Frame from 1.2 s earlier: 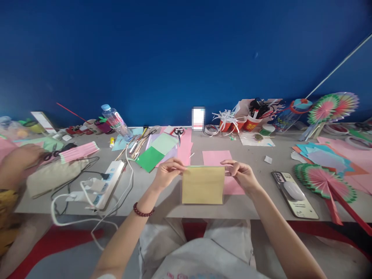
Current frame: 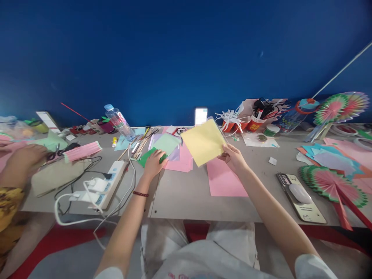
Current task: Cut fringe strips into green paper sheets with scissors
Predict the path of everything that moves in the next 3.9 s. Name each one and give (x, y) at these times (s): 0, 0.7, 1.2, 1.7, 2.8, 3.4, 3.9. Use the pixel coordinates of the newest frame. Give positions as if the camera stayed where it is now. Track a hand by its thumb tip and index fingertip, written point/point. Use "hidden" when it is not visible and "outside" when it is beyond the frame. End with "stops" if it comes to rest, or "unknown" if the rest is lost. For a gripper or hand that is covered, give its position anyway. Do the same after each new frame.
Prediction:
yellow paper pack in clear sleeve: (204, 142) (202, 133) (175, 138) (176, 137) (159, 148) stops
bright green paper sheet: (151, 156) (157, 149) (145, 166) hidden (164, 159) (156, 185) (189, 156)
pale green paper sheet: (167, 143) (163, 139) hidden hidden (178, 149) (176, 153) (181, 163)
left hand: (167, 159)/(166, 153) (148, 151)/(149, 149) (134, 165)/(131, 164) unknown
right hand: (222, 146)/(220, 145) (217, 138)/(218, 139) (193, 138)/(193, 139) (188, 140)/(188, 139) (186, 162)/(186, 162) (186, 159)/(183, 161) (209, 156)/(201, 161)

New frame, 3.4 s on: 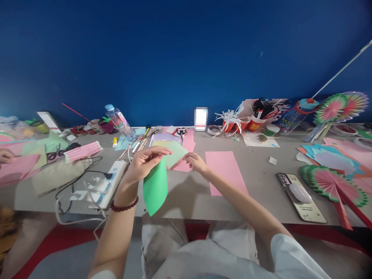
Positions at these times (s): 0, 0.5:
bright green paper sheet: (156, 184) (189, 156)
pale green paper sheet: (176, 153) (180, 164)
left hand: (161, 155)/(167, 155) (184, 150)/(182, 140)
right hand: (186, 159)/(183, 162) (208, 156)/(201, 161)

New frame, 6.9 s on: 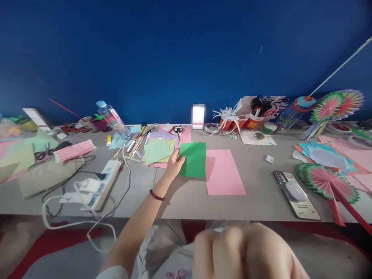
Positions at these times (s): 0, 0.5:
right hand: outside (319, 277)/(278, 244)

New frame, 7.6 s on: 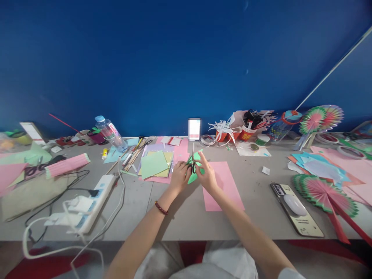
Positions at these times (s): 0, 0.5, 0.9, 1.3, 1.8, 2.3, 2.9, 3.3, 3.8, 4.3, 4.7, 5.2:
bright green paper sheet: (194, 167) (195, 160) (189, 161) (184, 163) (179, 155) (185, 159) (188, 162) (190, 162) (186, 160) (182, 155) (174, 151) (175, 152)
black-handled scissors: (193, 163) (192, 162) (206, 158) (221, 169) (206, 161) (211, 161) (211, 164) (211, 164) (213, 162) (213, 163) (201, 172) (200, 175)
left hand: (190, 167)/(193, 168) (190, 166)/(195, 167) (185, 162)/(188, 163) (179, 162)/(180, 155) (174, 156)/(173, 155) (180, 159)/(180, 157) (182, 161)/(182, 159) (190, 166)/(190, 166) (187, 166)/(184, 171) (180, 160)/(180, 162) (174, 156)/(174, 155) (175, 157)/(176, 156)
right hand: (198, 166)/(198, 153) (193, 168)/(193, 166) (205, 163)/(205, 164) (216, 175)/(217, 176) (200, 166)/(202, 167) (199, 168)/(205, 165) (202, 168)/(204, 170) (201, 169)/(206, 170) (204, 168)/(209, 168) (204, 167)/(209, 168) (194, 178)/(199, 178) (192, 180)/(198, 180)

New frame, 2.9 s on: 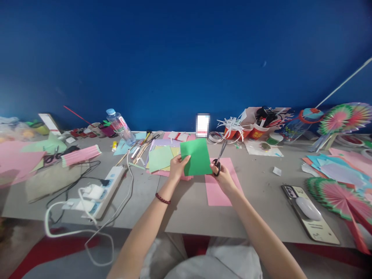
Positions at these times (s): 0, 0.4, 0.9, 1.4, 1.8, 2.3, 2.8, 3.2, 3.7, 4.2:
bright green paper sheet: (196, 157) (198, 158) (193, 156) (190, 150) (181, 146) (183, 147) stops
black-handled scissors: (219, 160) (219, 161) (221, 159) (222, 160) (208, 168) (207, 172) stops
left hand: (190, 156)/(189, 155) (198, 162)/(197, 161) (194, 162)/(191, 167) (187, 156)/(187, 158) (182, 151)/(182, 150) (183, 152)/(184, 151) stops
right hand: (210, 165)/(211, 167) (209, 165)/(214, 166) (212, 165)/(217, 165) (211, 164)/(217, 165) (201, 174)/(206, 174) stops

